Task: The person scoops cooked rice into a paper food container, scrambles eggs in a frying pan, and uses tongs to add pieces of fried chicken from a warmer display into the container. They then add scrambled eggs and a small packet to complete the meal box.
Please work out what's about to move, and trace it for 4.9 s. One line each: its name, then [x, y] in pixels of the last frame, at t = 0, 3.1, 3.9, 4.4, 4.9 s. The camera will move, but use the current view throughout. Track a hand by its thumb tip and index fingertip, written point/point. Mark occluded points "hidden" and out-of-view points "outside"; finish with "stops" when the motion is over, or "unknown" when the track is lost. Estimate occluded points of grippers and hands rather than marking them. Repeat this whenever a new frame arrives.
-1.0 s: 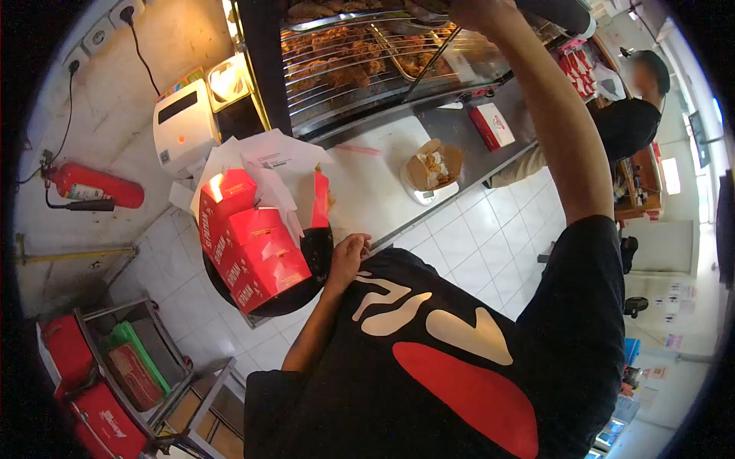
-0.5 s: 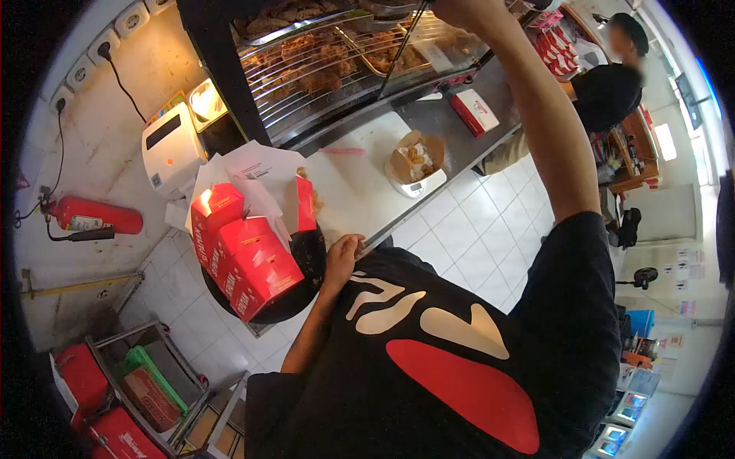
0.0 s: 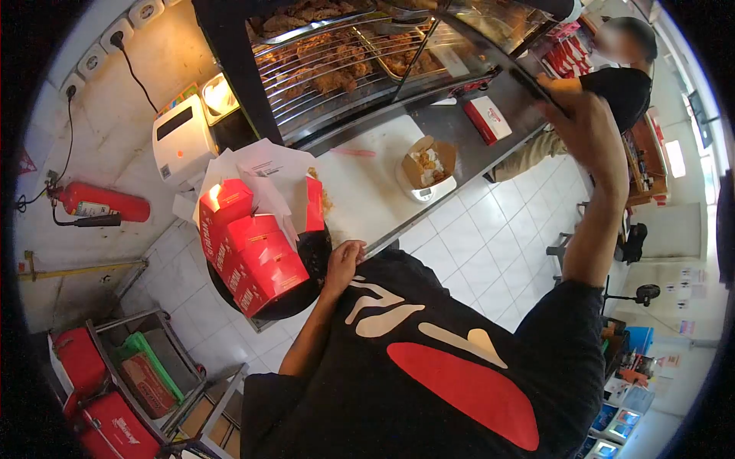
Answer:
metal tongs with black handle: [496, 55] hidden [498, 91] hidden hidden
left hand: [355, 244]/[364, 246] [370, 255]/[376, 258] [372, 243]/[378, 245] unknown
right hand: [545, 107]/[553, 110] [509, 53]/[513, 54] [536, 140]/[541, 132] unknown

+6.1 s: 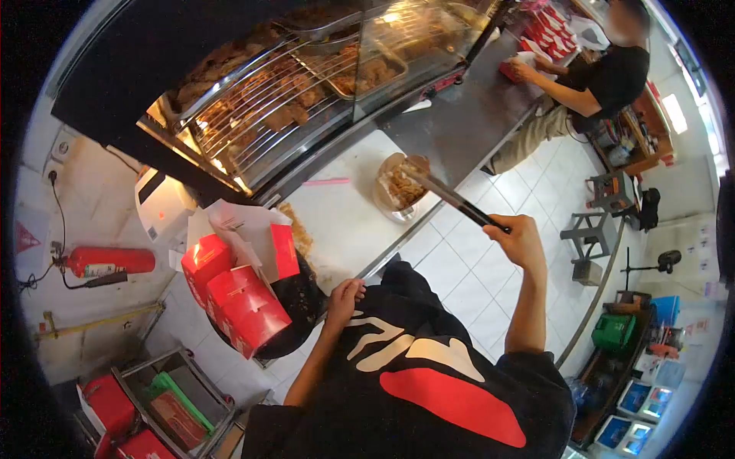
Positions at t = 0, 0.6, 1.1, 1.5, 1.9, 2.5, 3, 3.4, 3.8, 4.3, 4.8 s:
metal tongs with black handle: [454, 200] [463, 184] [459, 195] [449, 180] [440, 178] [410, 59] [414, 66] [417, 71] [421, 76] [465, 170] [438, 131]
left hand: [355, 282]/[363, 284] [357, 286]/[365, 287] [371, 291]/[371, 291] [374, 290]/[375, 290] [367, 285]/[368, 287] [368, 307]/[361, 305] [359, 307]/[355, 303] [363, 301]/[360, 296] [363, 300]/[360, 296] [388, 244]/[386, 242] [383, 220]/[366, 219]
right hand: [487, 228]/[490, 222] [497, 218]/[499, 212] [499, 216]/[500, 197] [473, 182]/[463, 163] [479, 181]/[471, 161] [434, 95]/[445, 93] [330, 2]/[337, 7] [366, 7]/[372, 11] [469, 117]/[476, 111] [504, 191]/[504, 177] [479, 136]/[474, 132]

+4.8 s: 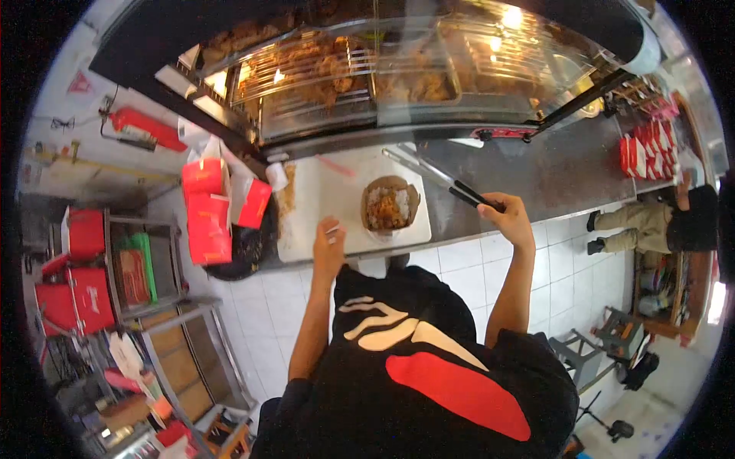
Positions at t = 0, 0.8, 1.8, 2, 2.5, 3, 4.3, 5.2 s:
metal tongs with black handle: [442, 179] [417, 157] [509, 171] [522, 198] [394, 186] [328, 197] [378, 196] [378, 196]
brown paper food container: [389, 205] [389, 205] [461, 189] [462, 187] [477, 182] stops
white digital kitchen scale: [386, 233] [386, 233] [386, 233] [386, 233] [388, 219] [342, 205] [345, 191] [345, 191]
sliding glass warmer door: [442, 75] [442, 75] [442, 75] [442, 75] [442, 75] [442, 75] [463, 70] [457, 61]
left hand: [343, 230]/[333, 219] [367, 217]/[350, 206] [447, 201]/[444, 205] [450, 201]/[444, 199] [406, 234]/[406, 232] [334, 220]/[332, 216] [341, 82]/[342, 73] [364, 61]/[366, 62]
right hand: [481, 208]/[482, 201] [428, 210]/[444, 214] [521, 218]/[533, 209] [534, 242]/[545, 227] [424, 214]/[431, 201] [357, 224]/[360, 213] [493, 198]/[504, 184] [514, 182]/[512, 178]

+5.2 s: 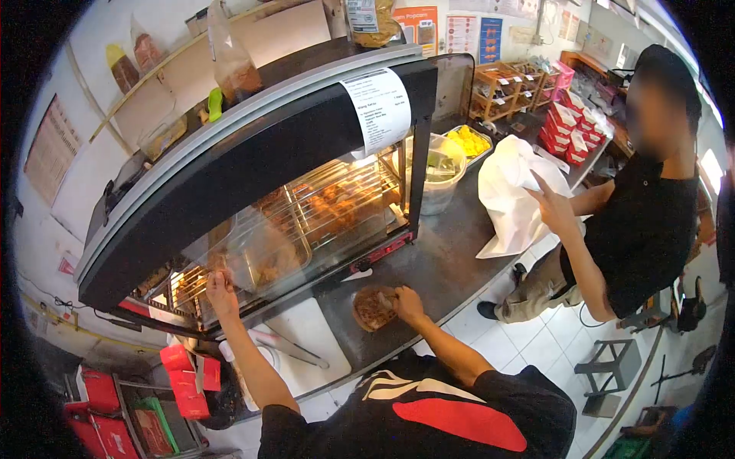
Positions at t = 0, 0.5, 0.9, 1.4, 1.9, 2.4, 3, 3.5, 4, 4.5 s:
brown paper food container: [374, 308] [431, 282] [433, 272] [438, 263] [438, 265] [449, 240] stops
small green scoop: hidden hidden hidden [471, 150] [460, 151] [463, 146] [456, 145] [456, 152] [461, 153] [463, 151]
left hand: [218, 273]/[221, 272] [220, 275]/[219, 271] [230, 280]/[220, 279] [428, 272]/[424, 274] [436, 276]/[434, 276] [443, 248]/[440, 253] [444, 250]/[440, 256] [439, 261]/[433, 266] [437, 265]/[431, 265] [449, 248]/[442, 249]
right hand: [394, 296]/[395, 293] [452, 280]/[453, 282] [453, 260]/[456, 261] [480, 190]/[480, 190] [466, 153]/[467, 154] [468, 154]/[469, 157] [458, 157]/[459, 159] [459, 163]/[459, 165] [462, 162]/[463, 163] [464, 156]/[466, 158]

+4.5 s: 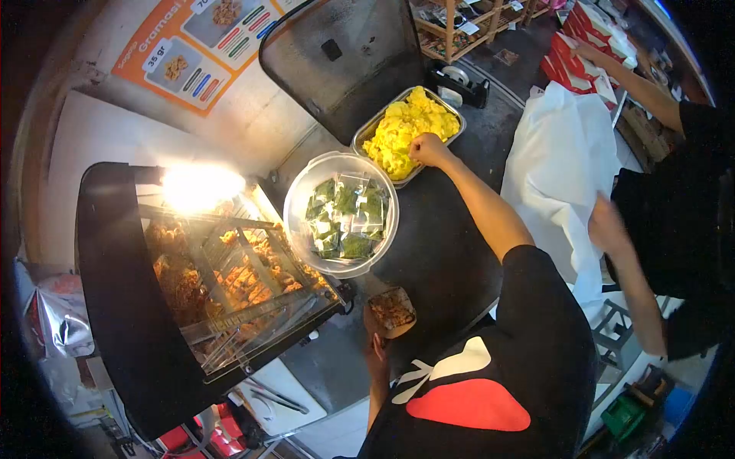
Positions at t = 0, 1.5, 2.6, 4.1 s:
small green scoop: [402, 158] [421, 170] [377, 343] [389, 176]
portion of scrambled egg: hidden [415, 162] [396, 321] [398, 319]
right hand: [410, 154]/[414, 155] [441, 165]/[440, 171] [405, 330]/[406, 328] [398, 181]/[402, 179]

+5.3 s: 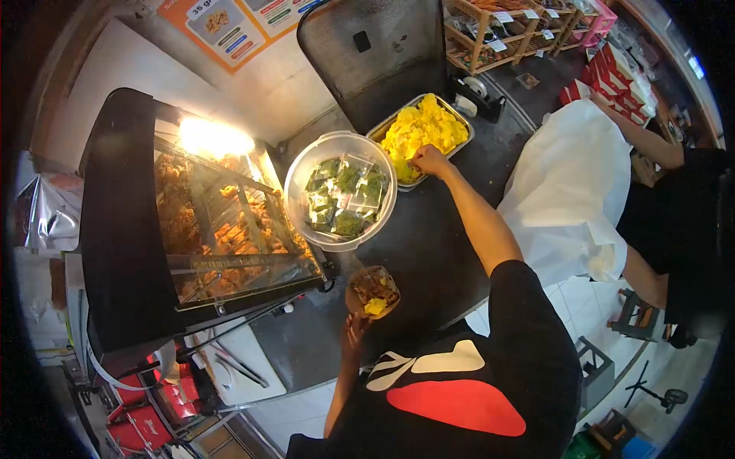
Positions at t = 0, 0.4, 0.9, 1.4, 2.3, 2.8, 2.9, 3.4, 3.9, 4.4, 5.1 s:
small green scoop: [407, 170] [423, 162] [375, 296] [368, 310] [383, 292] [410, 164] [392, 162] hidden hidden hidden hidden
left hand: [369, 321]/[358, 313] [368, 321]/[360, 312] [361, 314]/[362, 312] [357, 314]/[365, 311] [356, 313]/[363, 309] [369, 319]/[357, 309] [366, 318]/[355, 314] [351, 330]/[358, 326] [334, 341]/[342, 334] [332, 339]/[340, 333] [327, 343]/[335, 335]
right hand: [407, 162]/[414, 165] [438, 159]/[440, 165] [393, 301]/[395, 297] [388, 314]/[387, 312] [405, 291]/[405, 292] [429, 160]/[431, 156] [394, 164]/[394, 153] [349, 190]/[351, 182] [351, 198]/[356, 192] [358, 176]/[360, 171] [355, 174]/[357, 177]

